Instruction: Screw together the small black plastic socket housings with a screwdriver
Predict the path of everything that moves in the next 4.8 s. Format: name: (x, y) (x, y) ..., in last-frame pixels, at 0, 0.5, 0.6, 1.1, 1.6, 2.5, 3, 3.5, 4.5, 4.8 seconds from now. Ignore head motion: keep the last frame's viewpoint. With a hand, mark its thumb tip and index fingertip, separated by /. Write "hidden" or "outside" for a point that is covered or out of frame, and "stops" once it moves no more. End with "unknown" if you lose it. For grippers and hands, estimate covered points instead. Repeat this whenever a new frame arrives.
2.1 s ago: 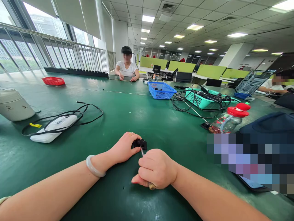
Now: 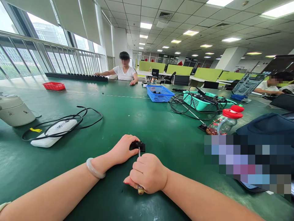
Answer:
small black plastic socket housing: (138, 147) (138, 151) (137, 151) (143, 150) (139, 152) (137, 146) stops
clear-handled screwdriver: (140, 167) (149, 157) (147, 152) (159, 133) (156, 137) (155, 134) (155, 135) stops
left hand: (138, 150)/(140, 145) (142, 157)/(143, 151) (142, 156)/(144, 150) (141, 154)/(145, 146) (141, 155)/(145, 148) (137, 146)/(141, 141) stops
right hand: (124, 181)/(137, 178) (136, 163)/(144, 165) (141, 154)/(144, 156) (164, 124)/(166, 126) (160, 125)/(162, 128) (159, 127)/(161, 130) (159, 127)/(162, 130) (158, 126)/(161, 130) (156, 129)/(160, 128) (155, 128)/(161, 129)

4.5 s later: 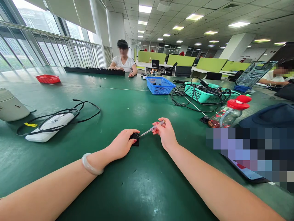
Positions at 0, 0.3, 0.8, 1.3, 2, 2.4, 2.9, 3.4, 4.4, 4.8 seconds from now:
small black plastic socket housing: (135, 139) (135, 138) (135, 139) (135, 139) (139, 141) (140, 142) (140, 141) (139, 139) stops
clear-handled screwdriver: (153, 129) (153, 130) (155, 126) (156, 126) (149, 129) (151, 128) (156, 128) (152, 132) (144, 135) (147, 138)
left hand: (135, 138)/(139, 134) (135, 139)/(139, 133) (137, 139)/(137, 126) (137, 145)/(139, 126) (139, 150)/(142, 133) (138, 147)/(143, 133) (138, 145)/(143, 133) (136, 142)/(140, 131) (139, 142)/(142, 135) (138, 143)/(142, 134)
right hand: (155, 121)/(160, 121) (155, 120)/(161, 122) (160, 118)/(165, 122) (162, 121)/(167, 117) (151, 129)/(150, 118) (151, 128)/(153, 118) (158, 128)/(162, 117) (153, 133)/(153, 123) (143, 137)/(141, 130) (150, 140)/(147, 136)

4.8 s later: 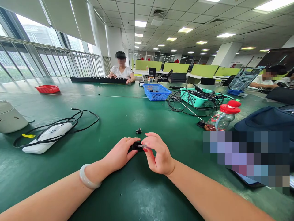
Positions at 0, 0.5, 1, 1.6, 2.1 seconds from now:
clear-handled screwdriver: (144, 146) (147, 137) (148, 138) (154, 126) (152, 133)
left hand: (136, 150)/(140, 142) (136, 148)/(141, 140) (126, 137)/(133, 131) (126, 141)/(127, 136) (137, 145)/(134, 132)
right hand: (147, 148)/(144, 144) (147, 137)/(146, 129) (151, 141)/(153, 138) (159, 126)/(159, 125) (157, 127)/(158, 126)

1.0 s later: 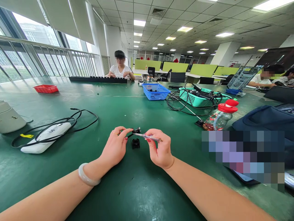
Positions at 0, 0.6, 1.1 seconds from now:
clear-handled screwdriver: (147, 137) (153, 126) (151, 132)
left hand: (125, 137)/(132, 130) (125, 141)/(126, 135) (136, 144)/(133, 131)
right hand: (149, 140)/(151, 137) (158, 126)/(158, 124) (155, 126)/(157, 125)

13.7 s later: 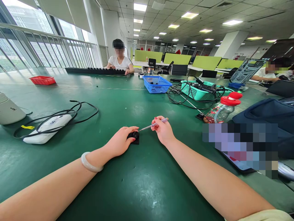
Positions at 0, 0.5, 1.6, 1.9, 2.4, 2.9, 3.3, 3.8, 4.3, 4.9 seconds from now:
clear-handled screwdriver: (153, 125) (154, 126) (149, 126) (140, 140) (151, 125) (150, 126) (146, 130) (150, 124) stops
left hand: (133, 138)/(139, 129) (135, 138)/(136, 129) (134, 139)/(137, 134) stops
right hand: (154, 117)/(157, 121) (153, 118)/(156, 123) (150, 123)/(153, 115) (136, 141)/(133, 133) (153, 116)/(157, 115) (153, 121)/(155, 116) (146, 132)/(145, 124) (152, 118)/(158, 115) stops

